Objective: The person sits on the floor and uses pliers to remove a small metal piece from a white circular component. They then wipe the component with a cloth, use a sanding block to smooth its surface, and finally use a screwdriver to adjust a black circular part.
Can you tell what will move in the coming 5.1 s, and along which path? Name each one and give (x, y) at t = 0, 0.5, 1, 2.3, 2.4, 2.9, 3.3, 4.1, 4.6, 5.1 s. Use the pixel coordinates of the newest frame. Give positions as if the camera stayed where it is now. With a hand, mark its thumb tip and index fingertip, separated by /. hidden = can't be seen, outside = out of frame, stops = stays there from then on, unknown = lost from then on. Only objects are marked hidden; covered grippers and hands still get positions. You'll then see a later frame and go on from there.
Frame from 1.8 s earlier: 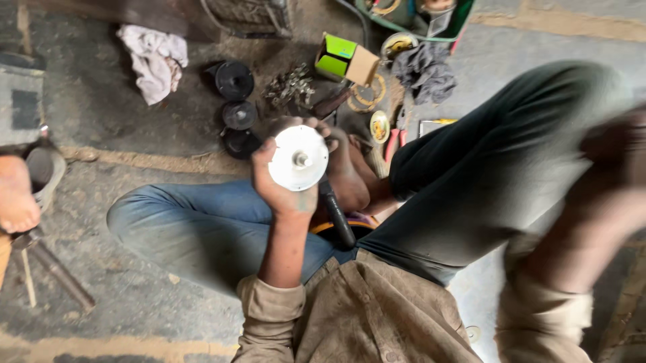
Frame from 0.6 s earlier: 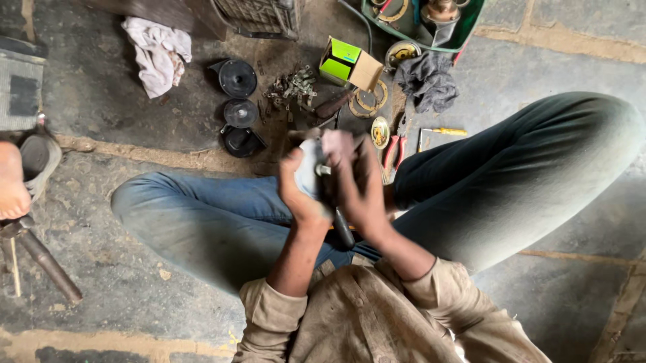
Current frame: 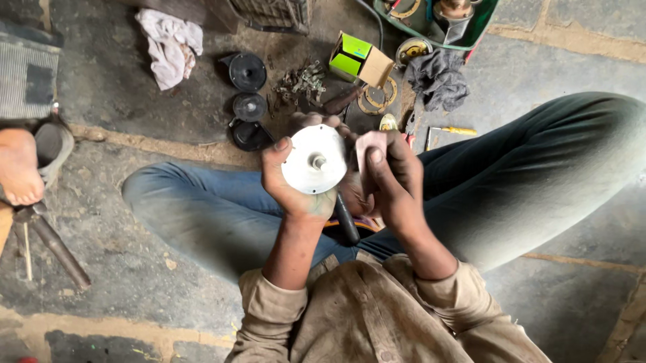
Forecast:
white metal disc with center stud: (316, 160) (316, 174) (311, 170) (312, 160) (313, 161) (316, 158) (278, 150) (302, 146) (295, 149) (305, 215)
reddish sandpaper strip: (369, 149) (372, 184) (347, 146) (346, 135) (349, 140) (346, 122) (338, 137) (318, 114) (299, 93) (306, 162)
flat file with black handle: (338, 202) (338, 202) (338, 202) (338, 202) (338, 202) (338, 202) (338, 202) (315, 194) (270, 279) (270, 335)
left hand: (282, 142)/(315, 118) (285, 152)/(321, 132) (281, 146)/(312, 132) (287, 135)/(316, 130) (282, 127)/(301, 128) (290, 132)/(317, 124) (262, 132)/(275, 122) (294, 123)/(308, 126) (273, 133)/(271, 118) (294, 198)/(303, 191)
right hand: (371, 150)/(363, 144) (356, 196)/(367, 176) (348, 188)/(337, 185) (363, 144)/(360, 133) (357, 149)/(359, 137) (360, 164)/(332, 157) (339, 124)/(340, 107) (298, 123)/(302, 117) (306, 103)/(316, 92) (316, 172)/(322, 164)

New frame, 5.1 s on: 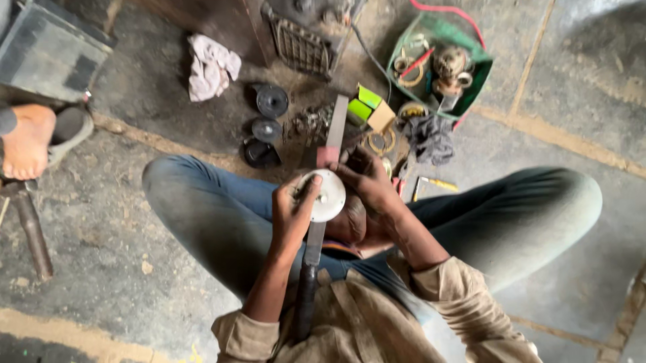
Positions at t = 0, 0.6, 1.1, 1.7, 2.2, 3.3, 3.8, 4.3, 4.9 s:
white metal disc with center stud: (322, 196) (359, 169) (318, 181) (318, 188) (323, 192) (321, 193) (329, 183) (322, 203) (330, 188)
reddish sandpaper strip: (327, 157) (316, 169) hidden hidden hidden hidden hidden (345, 163) (344, 159)
flat file with black handle: (319, 220) (303, 203) (294, 213) (294, 228) (299, 238) (297, 230) (300, 222) (303, 228) (307, 229)
left hand: (317, 178)/(322, 177) (318, 187)/(315, 167) (311, 196)/(305, 175) (313, 213)/(314, 192) (321, 226)/(325, 209) (317, 221)/(320, 215) (322, 215)/(326, 217) (323, 215)/(328, 210) (326, 217)/(329, 212)
right hand: (334, 166)/(339, 163) (375, 169)/(370, 152) (321, 212)/(327, 183) (315, 222)/(306, 177) (325, 227)/(310, 184) (325, 226)/(304, 187) (329, 223)/(312, 195) (327, 222)/(314, 182) (335, 229)/(323, 179)

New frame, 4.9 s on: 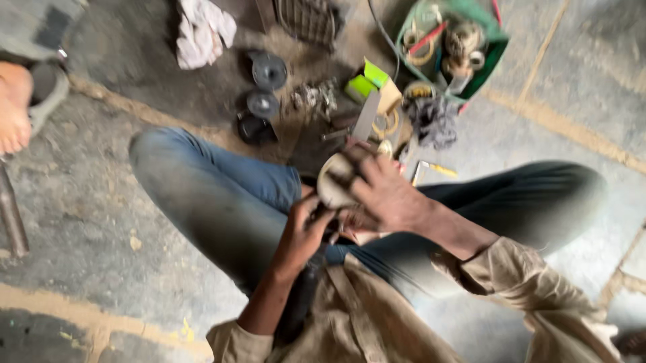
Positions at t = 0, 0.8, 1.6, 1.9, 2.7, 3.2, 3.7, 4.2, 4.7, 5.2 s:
white metal disc with center stud: (341, 180) (338, 180) (334, 193) (341, 178) (424, 94) (458, 104) (447, 119) (427, 125) (408, 141) (381, 146)
reddish sandpaper strip: (355, 148) (353, 143) (356, 153) (354, 145) (345, 173) (329, 164) (334, 163) (320, 163) (330, 150) (400, 107)
flat file with black handle: (324, 230) (321, 226) (323, 229) (322, 225) (324, 218) (319, 213) (323, 214) (312, 212) (323, 200) (342, 177)
left hand: (333, 208)/(336, 202) (332, 206)/(337, 205) (329, 204)/(326, 195) (333, 207)/(340, 202) (331, 202)/(336, 177) (323, 192)/(327, 172) (326, 188)/(330, 170) (320, 179)/(317, 177) (322, 166)/(315, 163) (350, 133)/(378, 131)
right hand: (344, 222)/(335, 171) (342, 207)/(328, 169) (335, 214)/(327, 174) (347, 205)/(334, 169) (433, 112)/(423, 80) (519, 84)/(442, 88) (505, 92)/(435, 89) (452, 114)/(415, 102) (420, 125)/(403, 122) (397, 136)/(381, 128)

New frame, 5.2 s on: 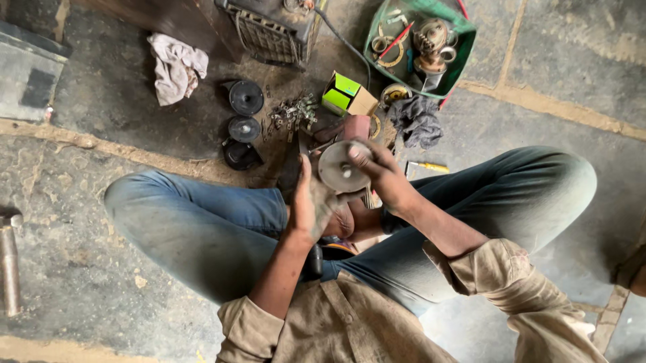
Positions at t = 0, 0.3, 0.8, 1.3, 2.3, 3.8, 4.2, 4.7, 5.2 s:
white metal disc with center stud: (345, 166) (334, 156) (325, 153) (330, 156) (332, 151) (329, 167) (329, 162) (332, 158) (332, 155)
reddish sandpaper strip: (356, 128) (426, 67) (365, 153) (363, 151) (365, 157) (361, 156) (362, 149) (366, 148) (365, 141)
left hand: (311, 160)/(340, 152) (304, 144)/(323, 120) (288, 139)/(316, 114) (293, 149)/(318, 113) (294, 148)/(320, 111) (286, 151)/(311, 127) (292, 140)/(324, 100) (281, 155)/(304, 103) (310, 167)/(309, 139)
right hand: (356, 156)/(344, 149) (398, 111)/(395, 95) (376, 149)/(356, 142) (337, 188)/(343, 178) (343, 175)/(348, 178) (334, 204)/(343, 177) (356, 179)/(343, 168) (354, 173)/(350, 159) (353, 168)/(345, 155)

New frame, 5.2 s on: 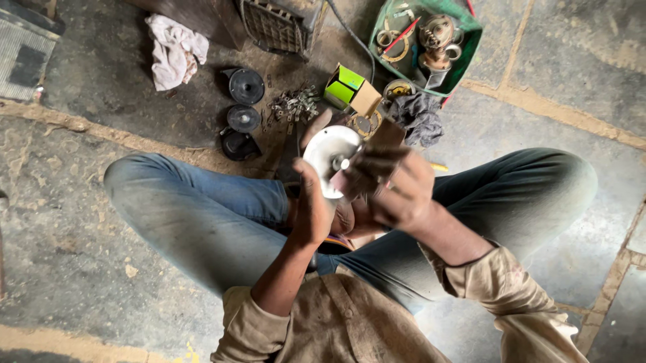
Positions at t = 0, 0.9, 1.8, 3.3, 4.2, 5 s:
white metal disc with center stud: (335, 161) (337, 153) (336, 154) (323, 164) (320, 162) (279, 133)
reddish sandpaper strip: (370, 153) (380, 143) (375, 142) (364, 148) (406, 109) (392, 133)
left hand: (315, 173)/(313, 144) (325, 153)/(329, 127) (329, 157)/(327, 146) (324, 157)/(330, 159) (317, 151)/(320, 149) (281, 129)/(272, 129)
right hand: (358, 177)/(351, 166) (359, 172)/(352, 164) (362, 181)/(350, 167) (375, 181)/(362, 171) (401, 112)/(403, 107) (396, 139)/(400, 137)

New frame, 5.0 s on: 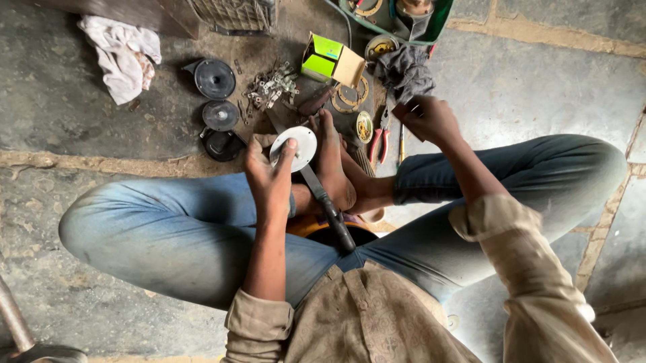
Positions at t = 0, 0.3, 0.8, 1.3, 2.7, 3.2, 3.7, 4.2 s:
white metal disc with center stud: (294, 148) (292, 164) (377, 147) (401, 122) (389, 145) stops
reddish sandpaper strip: (402, 112) (395, 137) (421, 146) stops
black round horn housing: (223, 144) (223, 144) (223, 144) (223, 144) (313, 163) (317, 163) (323, 161) (336, 142)
left hand: (292, 140)/(282, 141) (280, 148)/(280, 145) (371, 172)/(359, 161) (293, 134)/(284, 140) (302, 193)/(306, 130) (305, 192)/(306, 139) (320, 191)/(315, 135) (336, 178)/(326, 145)
right hand: (405, 115)/(409, 111) (383, 123)/(390, 119) (376, 127)/(354, 113) (406, 81)/(389, 92) (366, 104)/(370, 105) (351, 120)/(340, 123) (344, 169)/(336, 159) (354, 155)/(350, 145)

